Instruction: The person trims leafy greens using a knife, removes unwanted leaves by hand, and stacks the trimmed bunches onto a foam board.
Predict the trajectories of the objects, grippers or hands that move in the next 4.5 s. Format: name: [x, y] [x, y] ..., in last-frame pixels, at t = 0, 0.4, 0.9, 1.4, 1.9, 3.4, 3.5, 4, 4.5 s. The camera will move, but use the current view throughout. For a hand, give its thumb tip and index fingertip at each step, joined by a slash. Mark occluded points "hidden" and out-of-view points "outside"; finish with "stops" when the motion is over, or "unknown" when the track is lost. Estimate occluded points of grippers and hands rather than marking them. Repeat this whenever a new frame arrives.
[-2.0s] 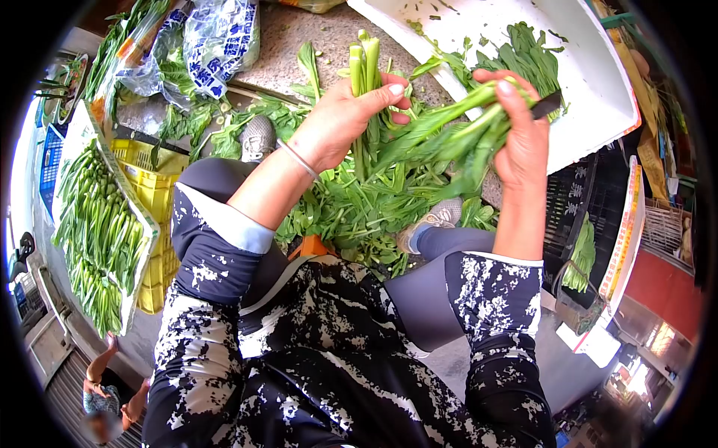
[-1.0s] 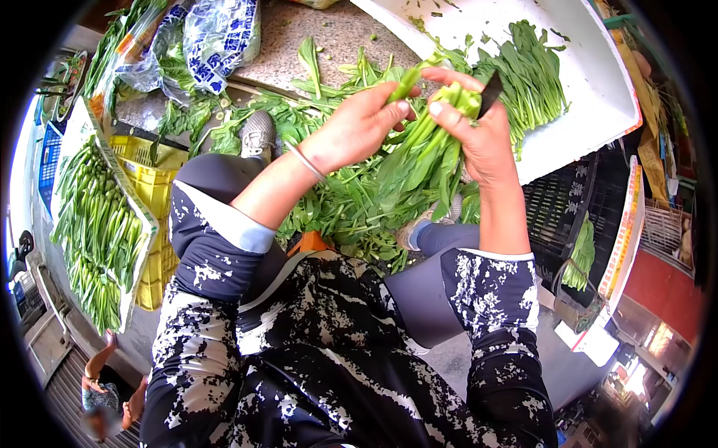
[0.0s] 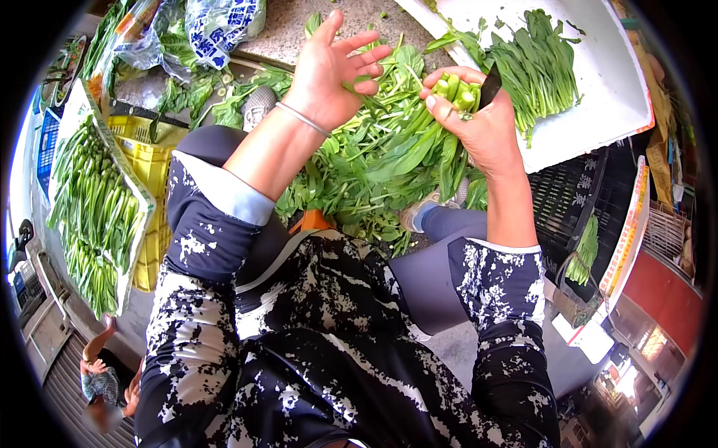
small knife with orange handle: [489, 88] [479, 80] [468, 72] [489, 78] [547, 88] [495, 86] [495, 86] [512, 91] [518, 88]
bunch of leafy greens: [432, 132] [395, 115] [427, 129] [422, 118] [418, 99] [409, 89] [408, 88] [401, 91] [402, 84]
left hand: [337, 14]/[377, 39] [353, 22]/[401, 54] [435, 125]/[439, 78] [409, 42]/[446, 68] [421, 49]/[432, 30] [409, 28]/[424, 20] [414, 39]/[426, 27] [414, 54]/[421, 48] [422, 57]/[421, 36]
right hand: [431, 98]/[431, 84] [381, 119]/[378, 90] [418, 71]/[429, 70] [444, 84]/[445, 68] [510, 68]/[500, 56] [464, 72]/[458, 74] [465, 70]/[460, 72] [488, 61]/[486, 64] [495, 58]/[489, 68]

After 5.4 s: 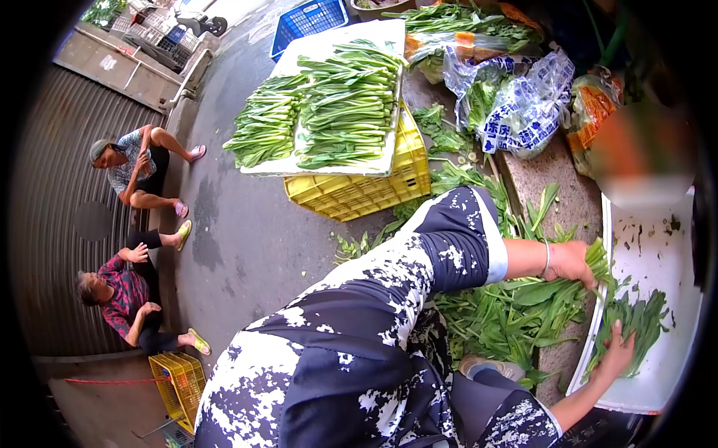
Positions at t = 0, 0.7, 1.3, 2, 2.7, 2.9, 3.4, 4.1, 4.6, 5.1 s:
bunch of leafy greens: [574, 280] [257, 74] [254, 91] [274, 123] hidden hidden hidden [266, 112] stops
bunch of leafy greens: [642, 330] [642, 330] [642, 330] [642, 330] [642, 330] [645, 338] [644, 336] [654, 356] [564, 340] [573, 323]
left hand: [591, 291]/[597, 281] [292, 62]/[283, 51] [286, 91]/[279, 77] [273, 91]/[273, 72] [585, 297]/[594, 296] [583, 304]/[592, 302] [576, 310]/[585, 307] [582, 305]/[589, 299] [578, 319]/[615, 332] [562, 328]/[588, 323]
right hand: [618, 323]/[631, 327] [582, 294]/[583, 293] [573, 272]/[574, 275] [577, 342]/[579, 346] [627, 367]/[635, 367] [629, 362]/[644, 364] [624, 361]/[635, 367] [639, 358]/[637, 360] [569, 340]/[554, 335] [602, 335]/[573, 330]

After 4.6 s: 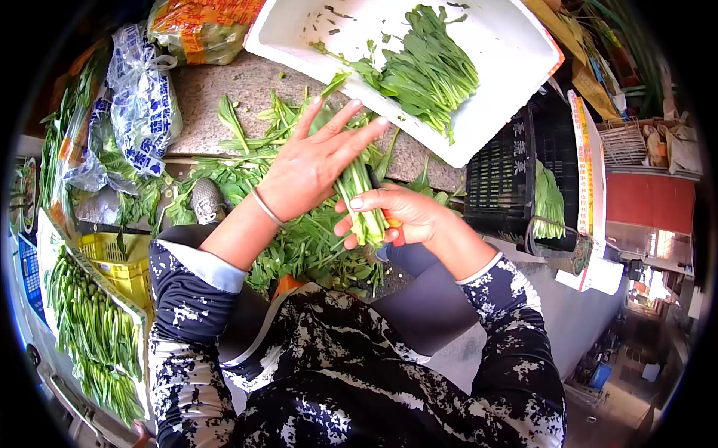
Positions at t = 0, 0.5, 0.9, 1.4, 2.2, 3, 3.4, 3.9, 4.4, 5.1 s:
small knife with orange handle: [384, 202] [387, 210] [397, 187] [404, 164] hidden hidden hidden hidden [357, 106] [350, 128]
bunch of leafy greens: [359, 193] [343, 170] [309, 123] [303, 118] [333, 123] [231, 136] [228, 124] [260, 99] [269, 102] [279, 106]
left hand: [337, 168]/[383, 121] [337, 198]/[351, 154] [330, 159]/[332, 126] [323, 150]/[322, 125] [315, 173]/[314, 143] [211, 234]/[199, 202] [204, 222]/[190, 200] [228, 186]/[215, 165] [283, 136]/[277, 109] [282, 136]/[274, 111]
right hand: [355, 198]/[342, 209] [376, 144]/[332, 203] [376, 133]/[347, 179] [396, 128]/[377, 110] [392, 138]/[378, 110] [227, 175]/[225, 146] [225, 140]/[219, 117] [254, 131]/[252, 98] [363, 114]/[349, 93] [327, 139]/[329, 95]

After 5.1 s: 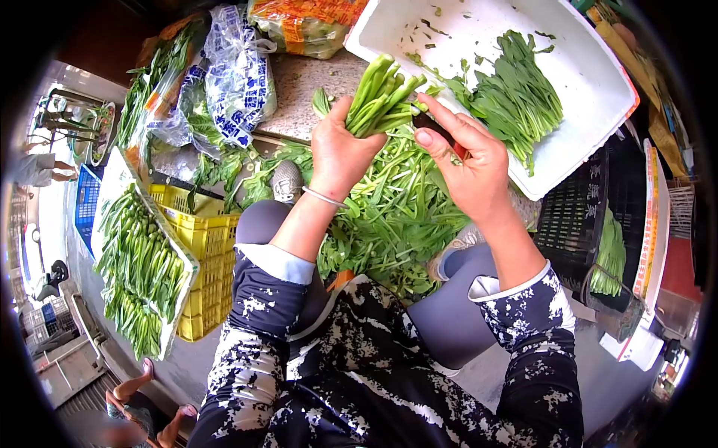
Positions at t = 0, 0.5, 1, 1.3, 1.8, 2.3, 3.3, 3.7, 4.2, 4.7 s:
small knife with orange handle: [440, 132] [448, 118] [445, 124] [446, 131] [448, 141] [457, 123] [471, 133] [469, 189] [443, 184] [446, 190]
bunch of leafy greens: [374, 106] [375, 110] [385, 137] [383, 145] [386, 169] [359, 152] [363, 140] [364, 140] [373, 141] [364, 138]
left hand: [375, 131]/[371, 108] [380, 134]/[368, 118] [381, 166]/[384, 139] [378, 176]/[377, 145] [381, 204]/[392, 175] [375, 194]/[378, 166] [366, 169]/[389, 144] [379, 172]/[383, 130] [386, 181]/[388, 132] [378, 176]/[376, 129]
right hand: [418, 138]/[425, 99] [435, 117]/[434, 85] [433, 126]/[424, 95] [420, 143]/[412, 101] [428, 151]/[416, 125] [427, 137]/[430, 113] [431, 135]/[429, 136] [494, 152]/[420, 128] [427, 152]/[413, 123] [426, 157]/[403, 128]

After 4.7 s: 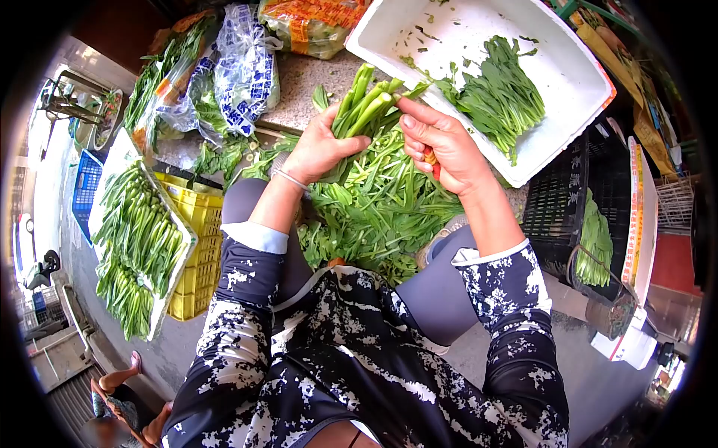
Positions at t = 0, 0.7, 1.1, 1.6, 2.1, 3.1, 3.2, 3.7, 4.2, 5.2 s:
small knife with orange handle: [426, 149] [446, 109] [457, 100] [445, 93] [435, 88] hidden hidden [421, 94] hidden hidden
bunch of leafy greens: [359, 112] [348, 114] [347, 115] [379, 115] [371, 128] [362, 140] [364, 138] [348, 132] [363, 146] [370, 145]
left hand: [369, 143]/[369, 106] [359, 140]/[366, 110] [362, 123]/[371, 102] [386, 139]/[378, 105] [372, 114]/[374, 103] [354, 139]/[359, 125] [353, 135]/[358, 126] [344, 127]/[350, 122] [357, 149]/[361, 132] [363, 138]/[365, 127]
right hand: [408, 118]/[391, 102] [412, 103]/[419, 87] [433, 81]/[417, 93] [382, 94]/[405, 95] [408, 77]/[406, 74] [374, 97]/[386, 96] [377, 96]/[386, 95] [392, 109]/[418, 101] [369, 103]/[377, 108] [361, 110]/[374, 107]

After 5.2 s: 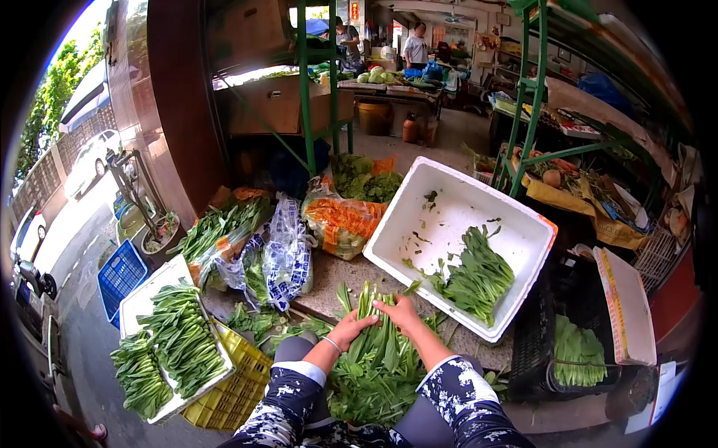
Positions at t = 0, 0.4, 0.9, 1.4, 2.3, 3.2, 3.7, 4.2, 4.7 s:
small knife with orange handle: hidden [412, 283] [428, 280] [445, 276] [422, 288] hidden hidden hidden hidden
bunch of leafy greens: [379, 323] [375, 312] [380, 315] [402, 317] [395, 319] [384, 326] [390, 323] [387, 333] [425, 309]
left hand: [375, 318]/[376, 311] [364, 306]/[365, 302] [376, 313]/[378, 311] [361, 300]/[364, 300] [377, 313]/[381, 318] [372, 320]/[376, 328] [359, 304]/[365, 308] [382, 324]/[380, 311] [391, 337]/[385, 349]
right hand: [374, 300]/[382, 299] [393, 282]/[396, 279] [382, 289]/[385, 288] [424, 277]/[429, 277] [410, 296]/[421, 290] [372, 302]/[374, 299] [388, 297]/[392, 294] [381, 308]/[380, 307] [435, 280]/[442, 282]

